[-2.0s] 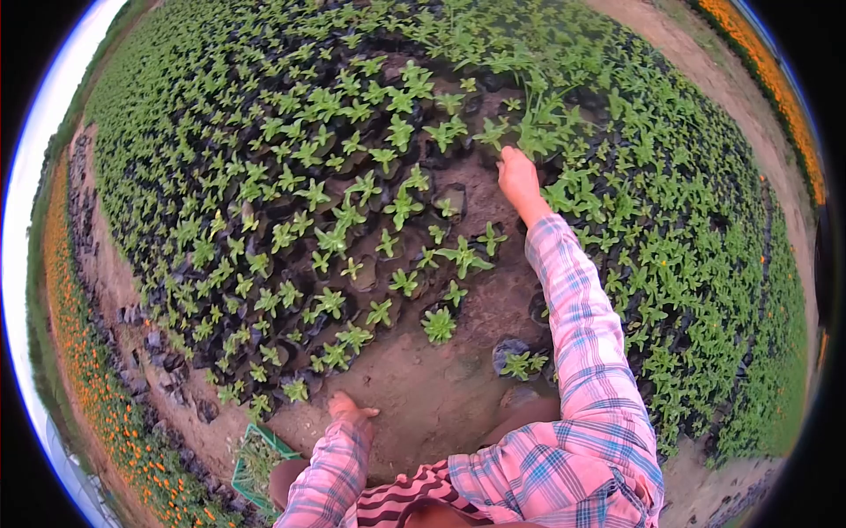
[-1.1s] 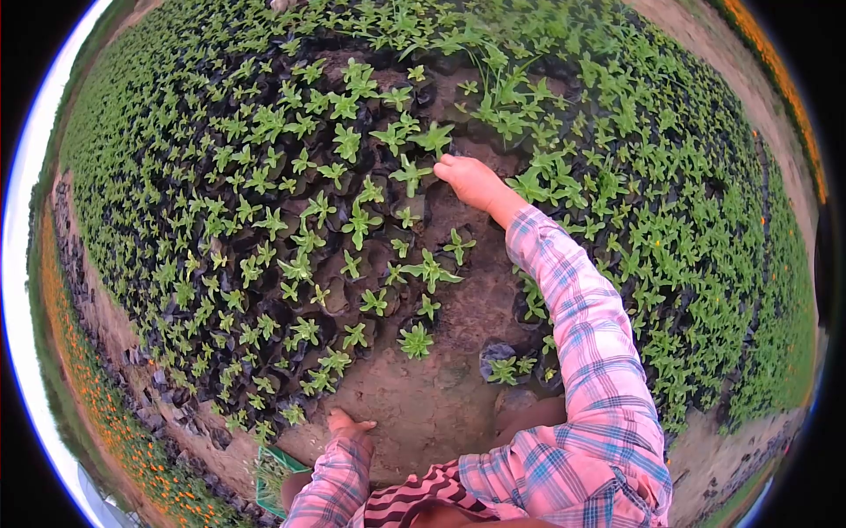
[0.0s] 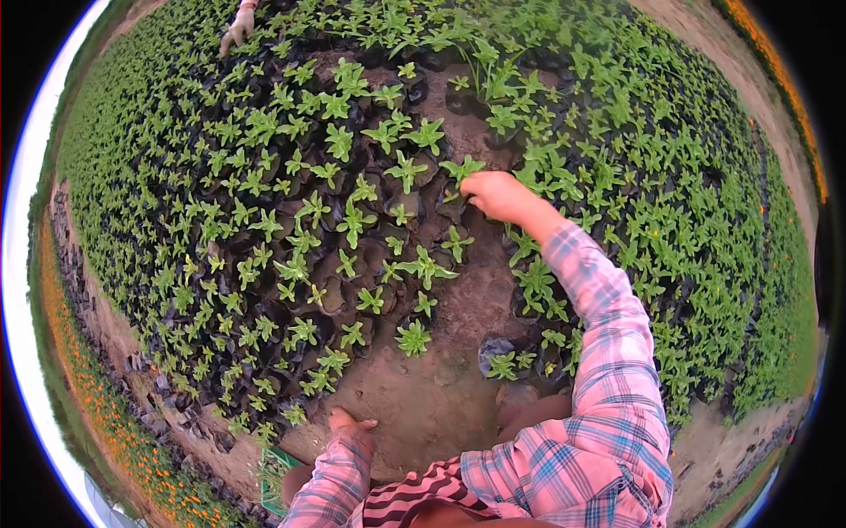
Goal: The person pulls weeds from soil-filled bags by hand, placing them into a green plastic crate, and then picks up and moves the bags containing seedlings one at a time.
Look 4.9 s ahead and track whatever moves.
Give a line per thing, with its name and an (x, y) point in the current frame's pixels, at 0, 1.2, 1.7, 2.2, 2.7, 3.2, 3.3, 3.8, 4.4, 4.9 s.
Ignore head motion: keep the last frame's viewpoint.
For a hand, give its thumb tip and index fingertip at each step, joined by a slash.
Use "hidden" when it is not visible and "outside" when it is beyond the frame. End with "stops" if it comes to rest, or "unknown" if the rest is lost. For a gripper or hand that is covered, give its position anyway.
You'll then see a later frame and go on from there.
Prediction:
seedling in black bag: hidden (453, 90) (462, 103) (307, 407) (318, 431) (325, 390) (322, 398) (320, 420) (314, 494) (295, 456)
long grassy weed: (484, 69) hidden (515, 74) (336, 291) (357, 342) (371, 374) (367, 375) (238, 381) (181, 480) (332, 482)
left hand: (375, 424)/(336, 412) (377, 424)/(336, 413) (376, 422)/(336, 409) (350, 393)/(365, 396) (333, 415)/(325, 397) (343, 395)/(324, 379) (339, 402)/(321, 386) (332, 421)/(320, 402) (326, 492)/(315, 476) (306, 453)/(291, 449)
right hand: (474, 200)/(469, 192) (454, 109)/(452, 106) (470, 97)/(459, 87) (320, 389)/(310, 383) (338, 443)/(333, 438) (359, 441)/(344, 444) (349, 449)/(337, 451) (219, 476)/(207, 468) outside (259, 434)/(257, 426)

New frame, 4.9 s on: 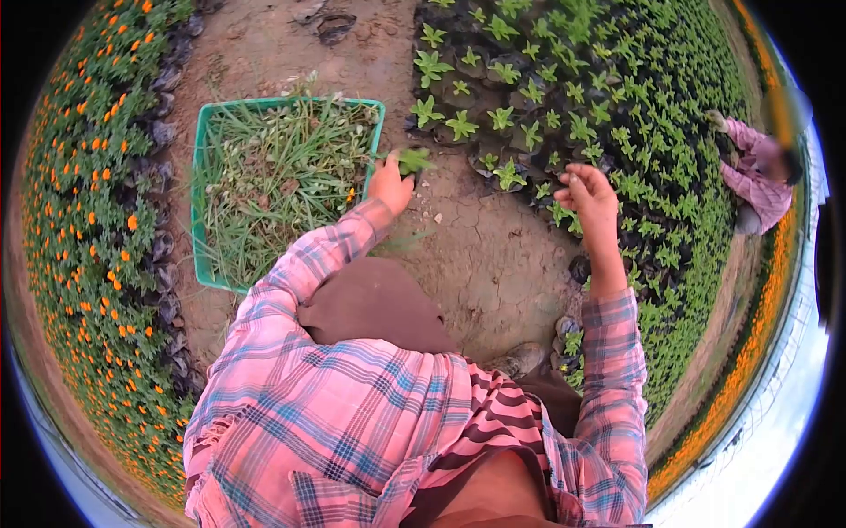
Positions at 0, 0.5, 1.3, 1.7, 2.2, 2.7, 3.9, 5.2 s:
seedling in crumpled black bag: (568, 338) (569, 336) (570, 333) (565, 303) (457, 186) stops
small seedling in black bag: hidden hidden hidden hidden hidden (580, 353) (510, 220) (510, 220)
leafy seedling in black bag: hidden hidden hidden hidden hidden hidden (598, 343) (571, 257)
left hand: (408, 177)/(397, 150) (399, 177)/(395, 159) (399, 163)/(401, 151) (395, 166)/(404, 149) (399, 161)/(393, 146) (426, 244)/(425, 239) (445, 259)/(454, 240) (441, 266)/(452, 242)
right hand: (573, 177)/(567, 167) (555, 234)/(555, 229) (553, 343)/(567, 339) (550, 308)/(550, 314) (457, 219)/(460, 210) (571, 353)/(578, 361) (588, 337)/(599, 336) (599, 331)/(610, 321)

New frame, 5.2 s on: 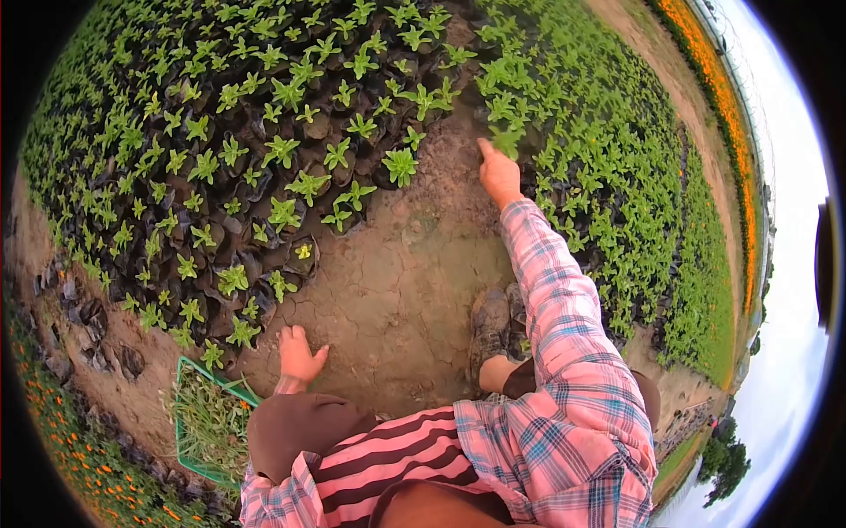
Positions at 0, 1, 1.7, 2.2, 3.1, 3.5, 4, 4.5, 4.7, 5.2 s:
bushy seedling in black bag: (506, 143) (330, 314) (267, 357) stops
small seedling in black bag: hidden hidden hidden (521, 122) (293, 322) (300, 333) stops
black bag of soil: hidden hidden hidden hidden (269, 370) (290, 350) (401, 304) (466, 254) (451, 244) (396, 263)
left hand: (324, 350)/(302, 333) (327, 356)/(311, 340) (329, 390)/(324, 386) (186, 431)/(181, 415) (208, 365)/(198, 359) (204, 380)/(199, 372) (260, 366)/(256, 367) (289, 351)/(284, 352) (295, 340)/(289, 333) (280, 331)/(273, 329)
right hand: (490, 159)/(485, 138) (345, 332)/(344, 323) (402, 289)/(393, 285) (520, 148)/(514, 136) (328, 328)/(316, 326) (346, 314)/(325, 311) (357, 299)/(348, 290) (430, 265)/(426, 255) (431, 260)/(427, 253) (413, 272)/(413, 261)

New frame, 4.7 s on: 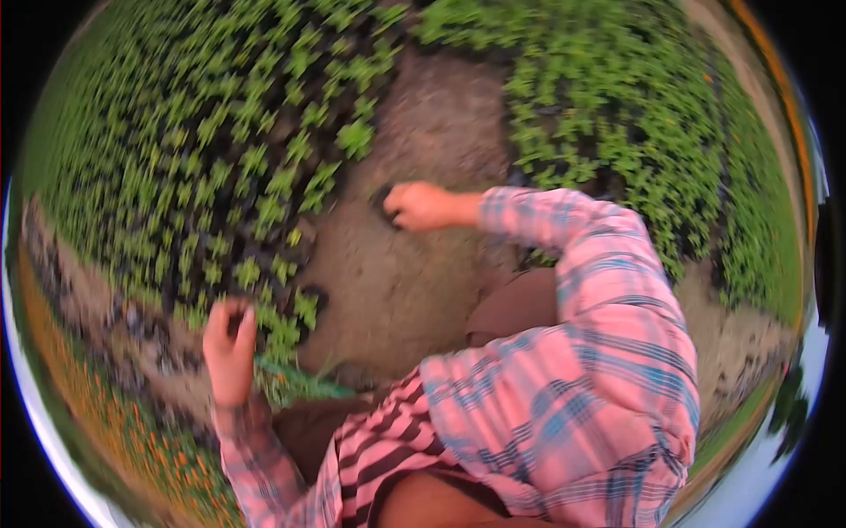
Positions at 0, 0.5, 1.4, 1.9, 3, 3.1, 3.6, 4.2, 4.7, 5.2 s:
black bag of soil: (387, 205) (349, 234) (321, 271) stops
leafy seedling in black bag: hidden hidden hidden (428, 40) (344, 224) stops
seedling in black bag: hidden hidden hidden hidden (472, 39) (472, 42) (383, 179) stops
large seedling in black bag: hidden hidden hidden hidden (441, 15) (441, 15) (441, 15) (437, 17) (415, 101) (415, 101)
left hand: (249, 315)/(247, 310) (240, 310)/(238, 310) (234, 314)/(234, 316) (272, 384)/(272, 390) (291, 388)/(288, 389) (291, 385)/(287, 384) (291, 373)/(287, 372) (296, 381)/(293, 382) stops
right hand: (402, 221)/(397, 214) (384, 236)/(382, 226) (433, 64)/(430, 54) (440, 62)/(446, 62) (487, 60)/(486, 43) (481, 60)/(484, 52) (408, 167)/(407, 164) (440, 37)/(441, 29) (459, 49)/(459, 39) (475, 38)/(479, 31)

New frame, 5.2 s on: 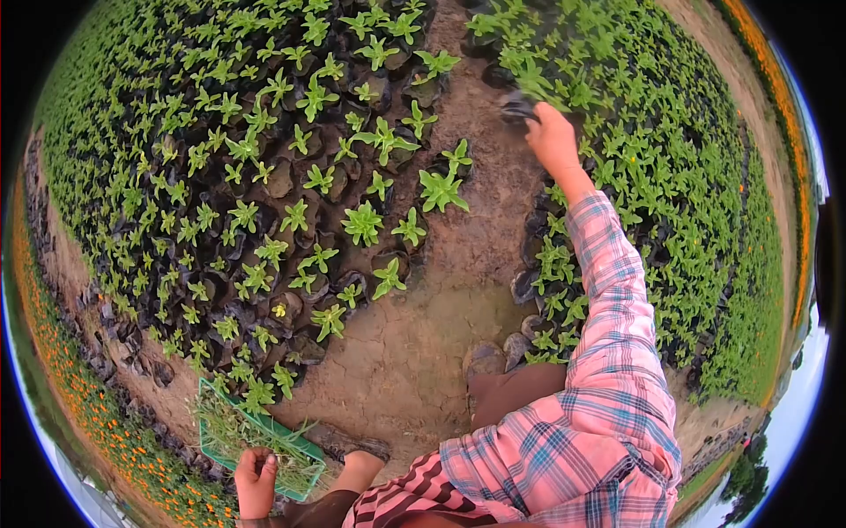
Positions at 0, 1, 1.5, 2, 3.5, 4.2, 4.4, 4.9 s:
seedling in black bag: (521, 102) (452, 111) stops
leafy seedling in black bag: hidden (514, 59) (533, 98) (493, 180) stops
seedling in black bag: hidden hidden hidden (492, 28) (452, 34) stops
left hand: (272, 459)/(269, 458) (275, 454)/(273, 454) (281, 454)/(278, 452) (329, 429)/(319, 417) (436, 333)/(426, 306) unknown
right hand: (530, 121)/(537, 115) (513, 86)/(512, 75) (533, 123)/(535, 117) (537, 134)/(535, 123) (465, 32)/(472, 32) (523, 32)/(524, 33) (511, 25)/(515, 36) (520, 35)/(521, 47)

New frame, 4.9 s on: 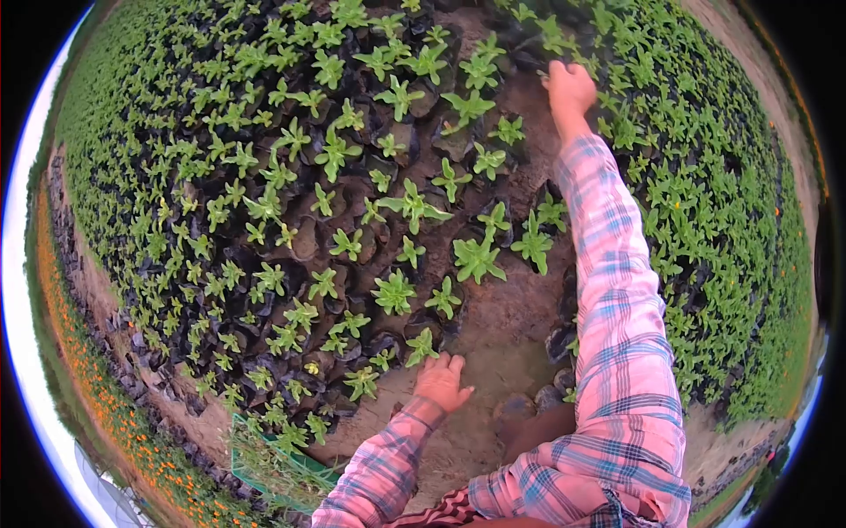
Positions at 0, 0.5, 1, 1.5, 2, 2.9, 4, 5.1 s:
small seedling in black bag: (553, 63) (522, 93) stops
tiny seedling in black bag: hidden hidden (565, 104) (553, 149) stops
right hand: (556, 65)/(558, 77) (537, 95)/(539, 86) (571, 112)/(575, 114) (597, 156)/(597, 148) (598, 136)/(603, 146) (614, 130)/(619, 136) (609, 139)/(605, 149) (600, 95)/(599, 93)

